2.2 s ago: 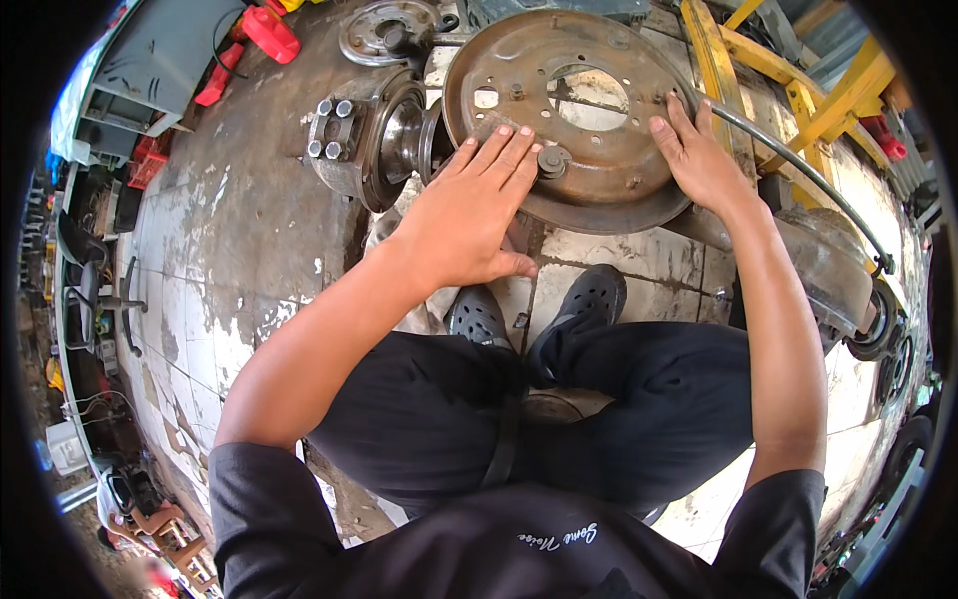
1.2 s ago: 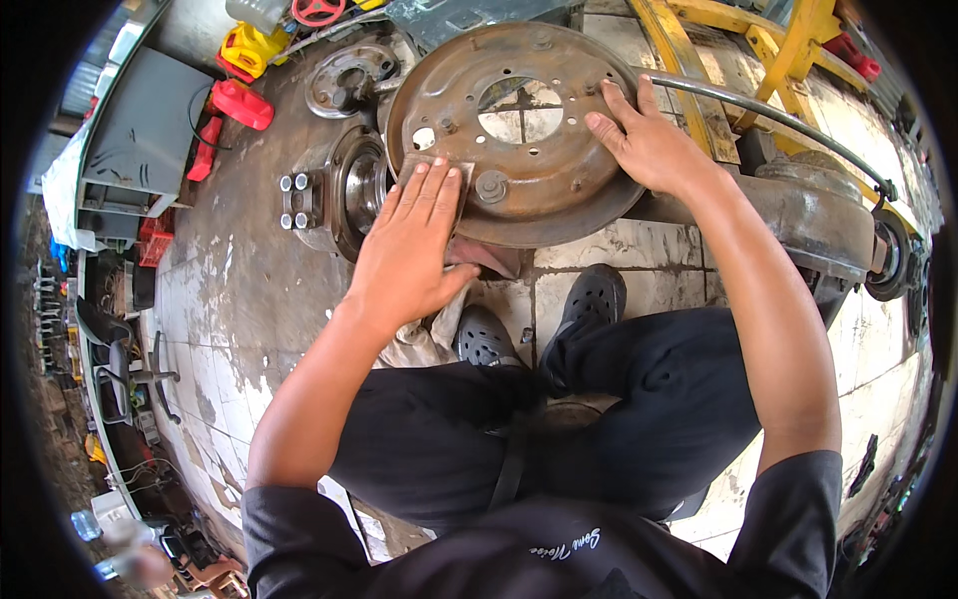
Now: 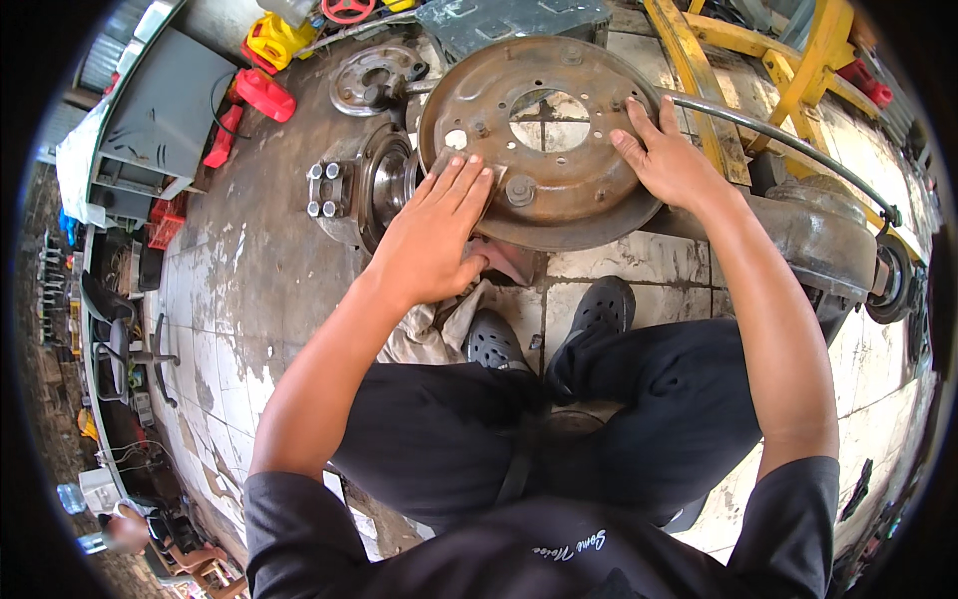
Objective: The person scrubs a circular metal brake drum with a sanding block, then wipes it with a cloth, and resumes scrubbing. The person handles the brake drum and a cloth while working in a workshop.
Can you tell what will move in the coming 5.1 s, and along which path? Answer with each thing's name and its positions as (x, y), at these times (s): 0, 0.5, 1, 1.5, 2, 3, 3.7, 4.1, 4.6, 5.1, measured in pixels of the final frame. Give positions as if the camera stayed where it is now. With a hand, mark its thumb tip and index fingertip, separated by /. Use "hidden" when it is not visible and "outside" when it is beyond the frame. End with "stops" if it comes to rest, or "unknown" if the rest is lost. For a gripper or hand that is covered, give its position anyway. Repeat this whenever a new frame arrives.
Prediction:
brown sandpaper piece: (461, 180) (460, 167) (465, 166) (475, 186) (481, 161) (483, 166) (476, 182) (478, 177) (477, 198) (452, 185)
left hand: (468, 250)/(484, 164) (466, 237)/(480, 153) (468, 242)/(483, 155) (481, 265)/(502, 181) (475, 225)/(503, 152) (473, 230)/(506, 149) (481, 251)/(497, 162) (492, 257)/(493, 165) (509, 286)/(492, 186) (493, 260)/(463, 168)

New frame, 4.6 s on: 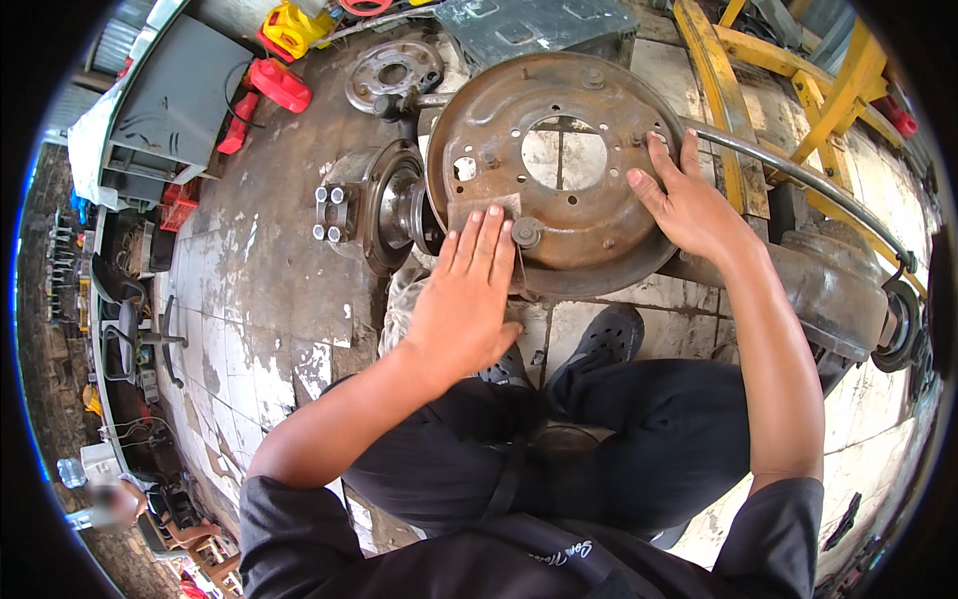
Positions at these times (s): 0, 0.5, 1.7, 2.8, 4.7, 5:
brown sandpaper piece: (485, 229) (460, 213) (451, 196) (453, 159) (454, 177) (456, 179)
left hand: (511, 318)/(501, 220) (498, 290)/(472, 196) (453, 242)/(457, 176) (478, 278)/(469, 146) (489, 305)/(469, 165) (493, 307)/(469, 170)

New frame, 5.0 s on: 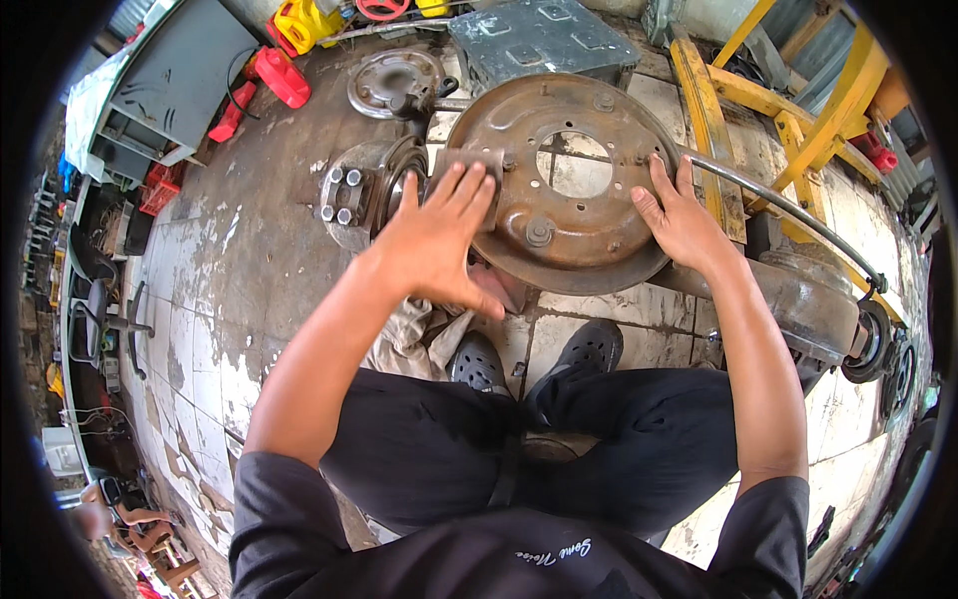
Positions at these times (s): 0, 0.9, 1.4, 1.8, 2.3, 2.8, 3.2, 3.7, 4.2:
brown sandpaper piece: (469, 180) (472, 181) (487, 208) (499, 201) (506, 221) (512, 209) (514, 216) (503, 211) (505, 208)
left hand: (492, 306)/(480, 173) (521, 249)/(473, 170) (538, 289)/(497, 205) (528, 256)/(530, 197) (523, 261)/(528, 191) (539, 260)/(540, 178) (543, 257)/(540, 188) (543, 246)/(533, 173) (546, 258)/(529, 181)

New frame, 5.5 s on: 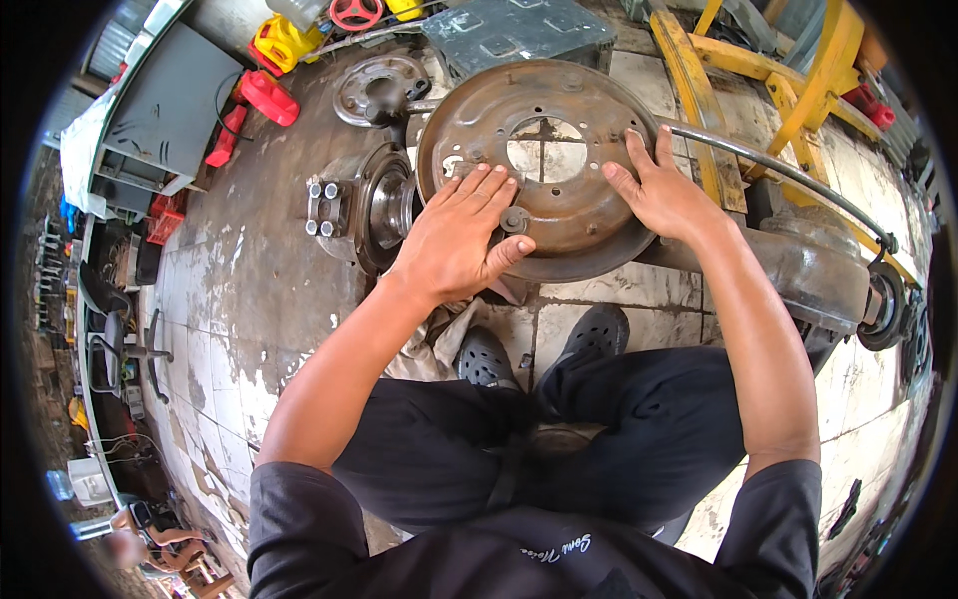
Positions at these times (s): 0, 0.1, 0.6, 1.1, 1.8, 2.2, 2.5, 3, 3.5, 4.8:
brown sandpaper piece: (481, 195) (478, 198) (469, 226) (495, 200) (564, 184) (548, 185) (528, 183) (525, 177) (535, 184) (537, 175)
left hand: (528, 247)/(505, 180) (525, 250)/(504, 185) (482, 283)/(485, 217) (455, 205)/(463, 184) (452, 203)/(433, 174) (457, 198)/(441, 232) (455, 204)/(443, 238) (457, 204)/(437, 237) (456, 217)/(446, 235) (460, 211)/(443, 232)
right hand: (609, 165)/(635, 134) (611, 165)/(635, 134) (614, 162)/(638, 133) (558, 203)/(555, 130) (571, 218)/(560, 183) (566, 229)/(548, 197) (553, 231)/(537, 198) (553, 224)/(538, 198) (563, 235)/(548, 200) (563, 247)/(543, 195)

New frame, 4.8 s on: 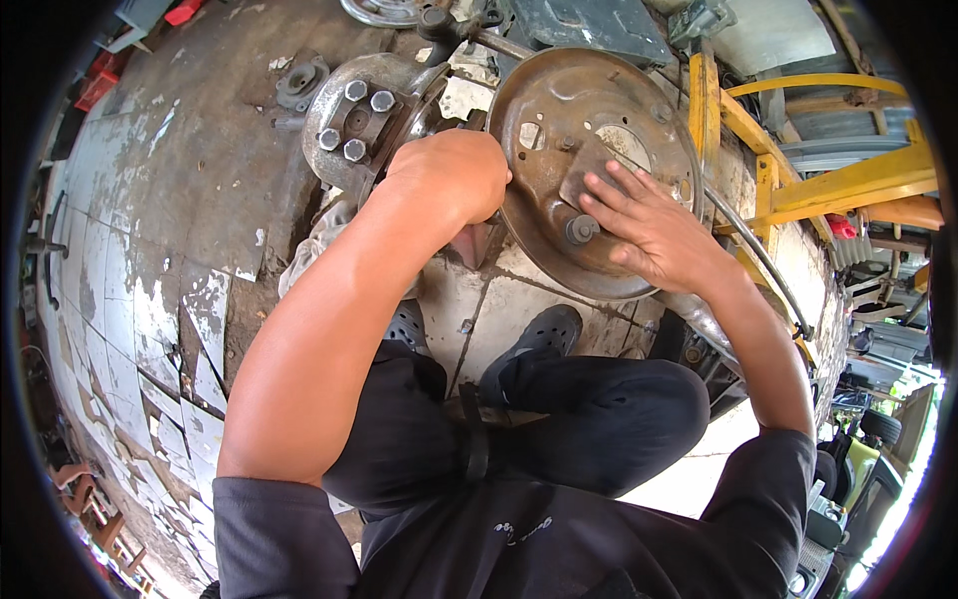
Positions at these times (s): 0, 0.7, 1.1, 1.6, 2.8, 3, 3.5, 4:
brown sandpaper piece: (599, 180) (587, 176) (609, 191) (590, 180) (607, 197) (582, 173) (607, 198) (584, 164)
left hand: (504, 179)/(464, 190) (499, 128)/(457, 164) (494, 126)/(460, 143) (492, 123)/(460, 142) (481, 119)/(452, 140) stops
right hand: (606, 266)/(585, 195) (602, 251)/(577, 193) (617, 252)/(589, 209) (604, 217)/(566, 192) (610, 222)/(579, 207) (589, 211)/(563, 189) (605, 226)/(578, 206) (591, 214)/(566, 187)

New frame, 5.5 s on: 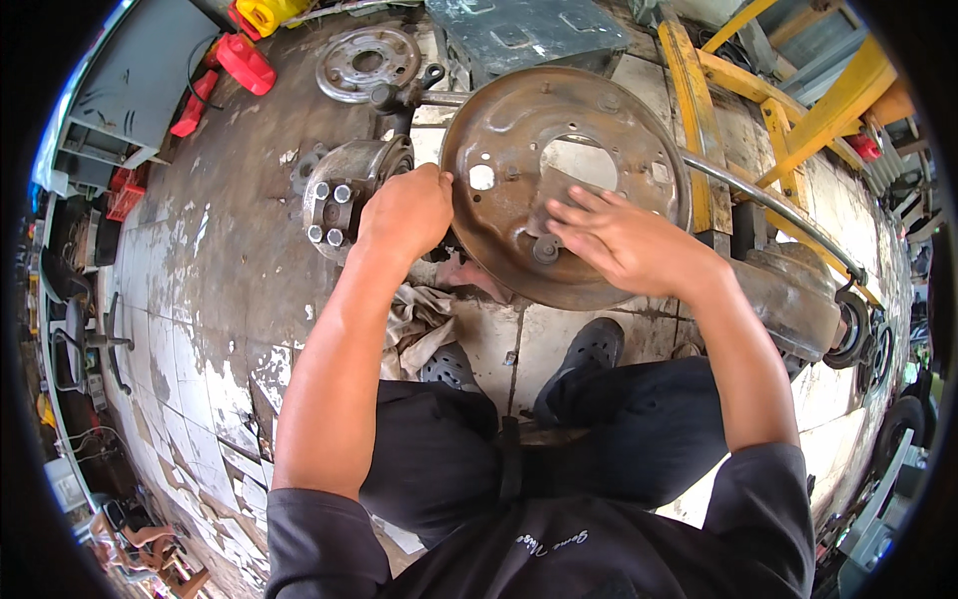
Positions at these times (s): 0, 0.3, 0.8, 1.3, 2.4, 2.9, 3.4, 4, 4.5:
brown sandpaper piece: (563, 205) (557, 198) (548, 184) (553, 193) (540, 217) (536, 219) (550, 192) (540, 215) (547, 202)
right hand: (563, 238)/(549, 218) (567, 237)/(551, 218) (557, 222)/(543, 201) (561, 225)/(545, 205) (527, 248)/(533, 199) (518, 260)/(528, 211) (519, 249)/(528, 212) (516, 256)/(531, 194) (514, 253)/(527, 204)

